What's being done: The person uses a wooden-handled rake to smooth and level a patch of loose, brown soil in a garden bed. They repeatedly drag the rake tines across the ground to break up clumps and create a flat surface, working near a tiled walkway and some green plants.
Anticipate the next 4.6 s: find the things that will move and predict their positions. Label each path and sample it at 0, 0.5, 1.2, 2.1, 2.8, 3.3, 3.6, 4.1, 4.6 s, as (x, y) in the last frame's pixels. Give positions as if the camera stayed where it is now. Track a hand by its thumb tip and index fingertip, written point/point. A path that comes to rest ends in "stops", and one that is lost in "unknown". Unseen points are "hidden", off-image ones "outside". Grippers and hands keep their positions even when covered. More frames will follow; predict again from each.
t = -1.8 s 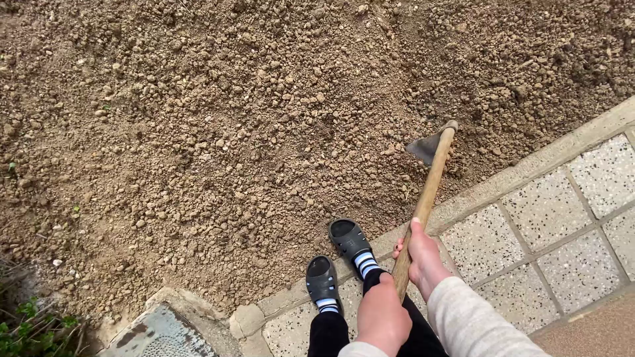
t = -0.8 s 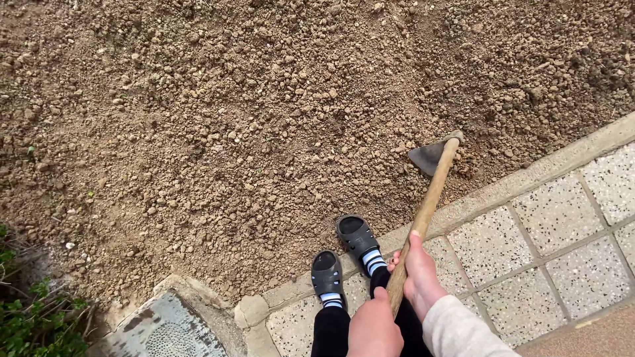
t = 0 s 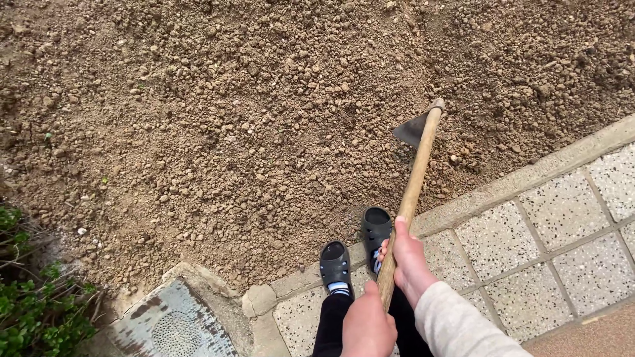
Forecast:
wooden-handled hoe: (415, 183) (379, 204) (371, 216) (346, 188) (312, 143) (328, 188) (314, 169) (267, 154) (294, 196)
left hand: (384, 317)/(376, 301) (377, 336)/(365, 321) (400, 344)/(388, 334) (405, 272)/(392, 265) (379, 224)/(366, 220) (389, 253)/(377, 251) (377, 236)/(370, 237) (348, 225)/(335, 222) (366, 246)/(357, 245)
right hand: (399, 216)/(394, 234) (371, 238)/(369, 252) (371, 249)/(373, 262) (354, 218)/(357, 216) (322, 178)/(328, 168) (345, 227)/(341, 193) (332, 211)/(328, 174) (295, 200)/(293, 159) (317, 234)/(311, 197)

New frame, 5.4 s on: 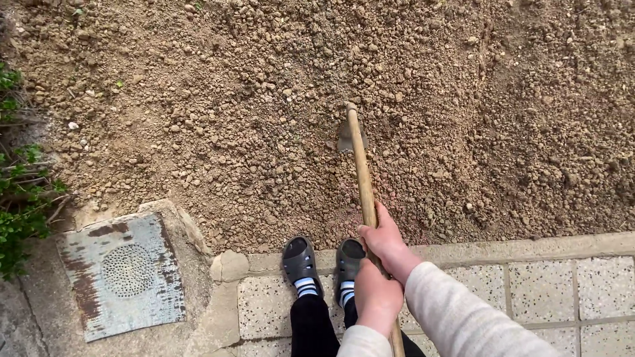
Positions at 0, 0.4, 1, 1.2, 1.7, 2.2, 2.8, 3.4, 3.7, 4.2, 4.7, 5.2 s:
wooden-handled hoe: (364, 183) (376, 161) (391, 177) (386, 195) (396, 146) (365, 186) (366, 130) (333, 154) (337, 172) (306, 135) (305, 195) (358, 129)
left hand: (390, 276)/(381, 271) (396, 269)/(385, 262) (409, 281)/(395, 272) (412, 293)/(396, 289) (407, 275)/(394, 266) (388, 290)/(375, 282) (379, 264)/(364, 259) (375, 265)/(360, 261) (376, 280)/(365, 272) (355, 261)/(344, 253) (371, 290)/(358, 284) (373, 277)/(361, 266)
right hand: (361, 228)/(373, 200) (369, 215)/(386, 185) (382, 226)/(398, 199) (381, 243)/(396, 216) (384, 211)/(389, 204) (357, 232)/(362, 232) (351, 187)/(357, 187) (333, 198)/(337, 200) (337, 212)/(342, 211) (309, 186)/(312, 185) (314, 237)/(321, 236) (345, 191)/(348, 191)

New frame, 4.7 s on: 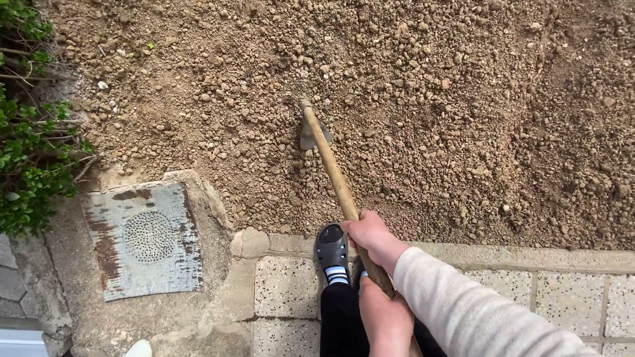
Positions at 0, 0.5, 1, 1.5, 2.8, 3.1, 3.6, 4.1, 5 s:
wooden-handled hoe: (337, 181) (409, 116) (420, 208) (461, 171) (485, 180) (455, 208) (558, 205) (512, 236) (629, 227)
left hand: (401, 286)/(386, 278) (409, 274)/(395, 262) (406, 329)/(393, 310) (437, 319)/(426, 300) (431, 323)/(421, 305) (419, 328)/(406, 309) (483, 312)/(474, 296) (459, 320)/(453, 302) (545, 322)/(537, 304)
right hand: (343, 225)/(350, 225) (385, 182)/(389, 182) (394, 243)/(396, 251) (430, 225)/(433, 227) (471, 233)/(471, 235) (442, 255)/(443, 255) (534, 226)/(515, 231) (481, 246)/(461, 255) (603, 243)/(584, 252)

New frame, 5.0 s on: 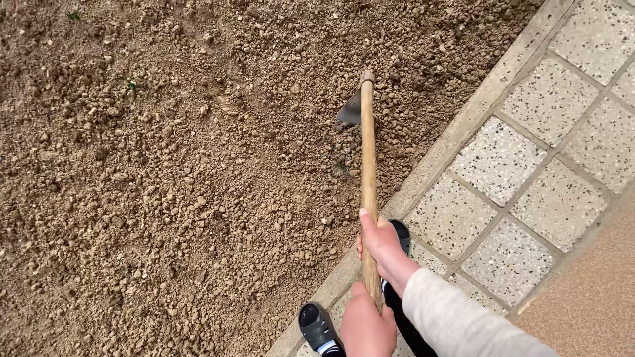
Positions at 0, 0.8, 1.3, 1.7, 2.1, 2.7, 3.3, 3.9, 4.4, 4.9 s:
wooden-handled hoe: (369, 174) (386, 124) (390, 142) (408, 115) (414, 96) (411, 76) (433, 42) (435, 32) (446, 25) outside
left hand: (382, 309)/(368, 299) (410, 262)/(394, 255) (407, 257)/(391, 252) (406, 237)/(390, 227) unknown
right hand: (361, 209)/(363, 223) (382, 162)/(379, 175) (384, 169)/(382, 183) (394, 144)/(395, 156) (398, 142)/(400, 145) (397, 111)/(399, 115) (417, 81)/(418, 88) (430, 68)/(434, 73) (446, 53)/(448, 60) (487, 10)/(486, 18)

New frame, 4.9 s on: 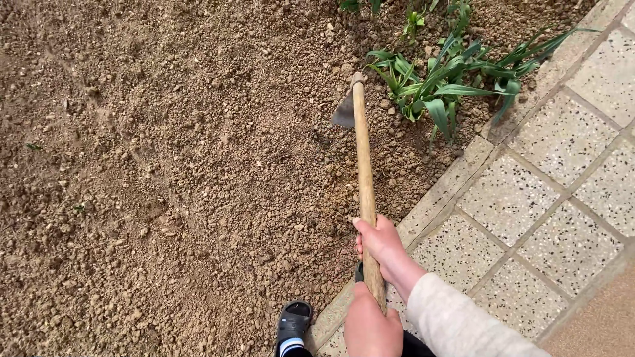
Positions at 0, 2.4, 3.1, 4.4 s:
wooden-handled hoe: (365, 177) (382, 200) (336, 211) (307, 205)
left hand: (389, 311)/(369, 300) (397, 321)/(383, 309) (374, 326)/(365, 315) (361, 303)/(350, 300)
right hand: (354, 222)/(357, 224) (372, 244)/(376, 242) (338, 258)/(340, 255) (314, 246)/(318, 241)

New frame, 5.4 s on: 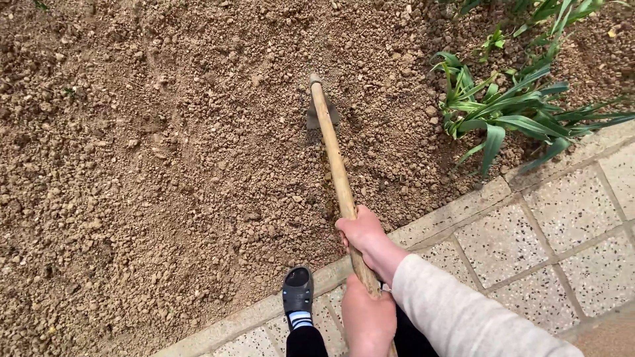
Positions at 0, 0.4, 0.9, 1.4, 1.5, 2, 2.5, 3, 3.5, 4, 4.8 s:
wooden-handled hoe: (339, 174) (350, 136) (360, 181) (321, 145) (324, 155) (334, 198) (321, 166) (331, 229) (306, 122) (325, 196) (298, 142)
left hand: (384, 292)/(373, 281) (402, 259)/(382, 249) (416, 292)/(399, 287) (385, 286)/(371, 282) (386, 294)/(370, 288) (396, 318)/(379, 305) (381, 323)/(361, 312) (398, 348)/(378, 345) (368, 277)/(359, 274) (387, 306)/(379, 302) (372, 261)/(353, 250)
right hand: (339, 225)/(341, 217) (349, 189)/(351, 182) (361, 219)/(364, 216) (328, 203)/(331, 196) (329, 212)/(332, 206) (339, 241)/(341, 236) (324, 238)/(328, 231) (336, 280)/(341, 274) (309, 196)/(315, 184) (333, 238)/(335, 234) (309, 193)/(314, 180)

